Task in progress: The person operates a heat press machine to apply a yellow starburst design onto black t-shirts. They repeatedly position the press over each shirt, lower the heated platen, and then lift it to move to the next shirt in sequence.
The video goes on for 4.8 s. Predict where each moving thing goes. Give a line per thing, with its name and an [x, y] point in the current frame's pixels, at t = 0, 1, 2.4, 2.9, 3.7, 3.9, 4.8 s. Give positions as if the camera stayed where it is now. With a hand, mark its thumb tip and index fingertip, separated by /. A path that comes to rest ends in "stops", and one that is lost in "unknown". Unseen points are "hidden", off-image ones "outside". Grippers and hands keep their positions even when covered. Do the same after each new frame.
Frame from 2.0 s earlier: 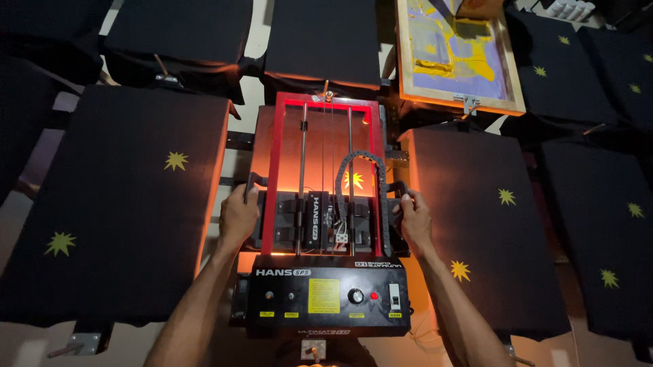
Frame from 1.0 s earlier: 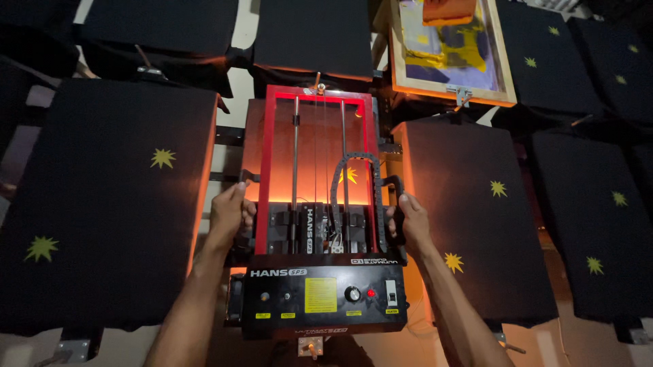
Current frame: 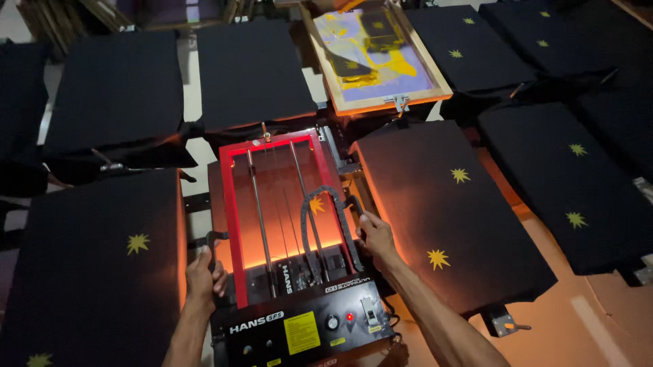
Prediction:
left hand: [206, 248]/[219, 240] [201, 239]/[213, 238] [190, 233]/[209, 219] [197, 233]/[213, 228] [207, 239]/[219, 238] [213, 238]/[224, 237] [219, 245]/[224, 253]
right hand: [362, 218]/[353, 217] [366, 212]/[365, 195] [359, 207]/[361, 186] [362, 208]/[363, 192] [360, 212]/[359, 200] [362, 213]/[362, 201] [357, 201]/[354, 214]

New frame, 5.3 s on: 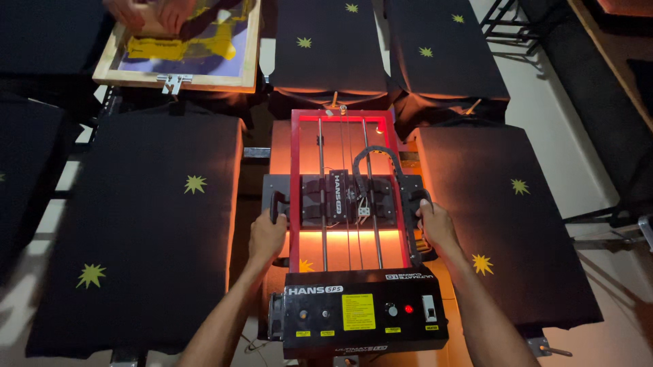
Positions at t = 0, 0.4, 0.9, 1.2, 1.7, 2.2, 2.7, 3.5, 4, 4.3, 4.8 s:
left hand: [285, 217]/[284, 224] [285, 220]/[285, 227] [281, 219]/[282, 226] [283, 221]/[285, 228] [283, 224]/[282, 230] [281, 222]/[281, 229] [280, 222]/[281, 230] [281, 224]/[282, 231] [282, 220]/[271, 206] [281, 216]/[272, 208] [287, 223]/[283, 219]
right hand: [424, 202]/[417, 216] [422, 205]/[415, 216] [420, 207]/[416, 217] [415, 210]/[417, 220] [413, 210]/[418, 222] [414, 210]/[419, 222] [416, 210]/[418, 223] [416, 211]/[418, 220] [418, 208]/[424, 213] [433, 201]/[431, 211] [433, 200]/[427, 213]

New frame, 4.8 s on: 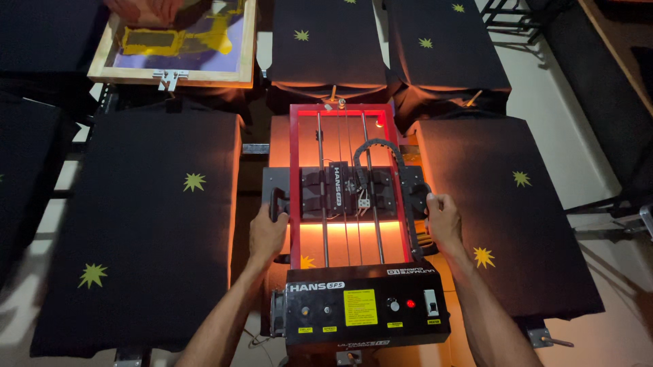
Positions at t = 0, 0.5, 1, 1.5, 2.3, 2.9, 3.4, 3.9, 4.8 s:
right hand: [434, 193]/[428, 206] [434, 193]/[428, 208] [435, 193]/[425, 208] [429, 194]/[421, 207] [428, 194]/[419, 206] [425, 197]/[419, 208] [420, 198]/[419, 214] [421, 197]/[426, 212] [425, 194]/[418, 213]

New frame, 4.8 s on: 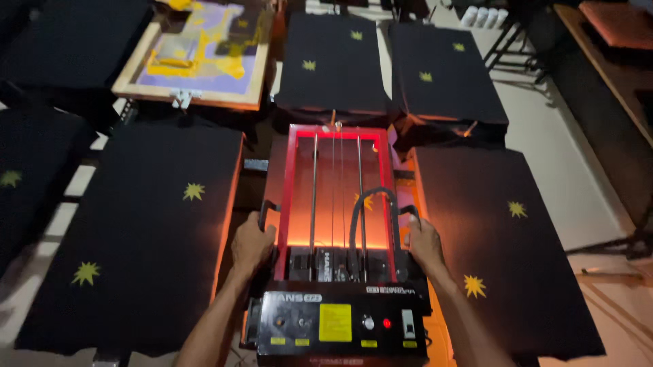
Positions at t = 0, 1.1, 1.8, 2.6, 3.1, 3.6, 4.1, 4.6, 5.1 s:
left hand: [272, 227]/[264, 222] [269, 229]/[262, 213] [266, 229]/[266, 235] [267, 228]/[267, 235] [269, 228]/[267, 232] [271, 229]/[269, 234] [279, 232]/[267, 231] [277, 232]/[270, 232] [270, 232]/[270, 236]
right hand: [413, 217]/[406, 235] [405, 227]/[413, 220] [407, 225]/[410, 229] [405, 225]/[409, 227] [403, 226]/[404, 227] stops

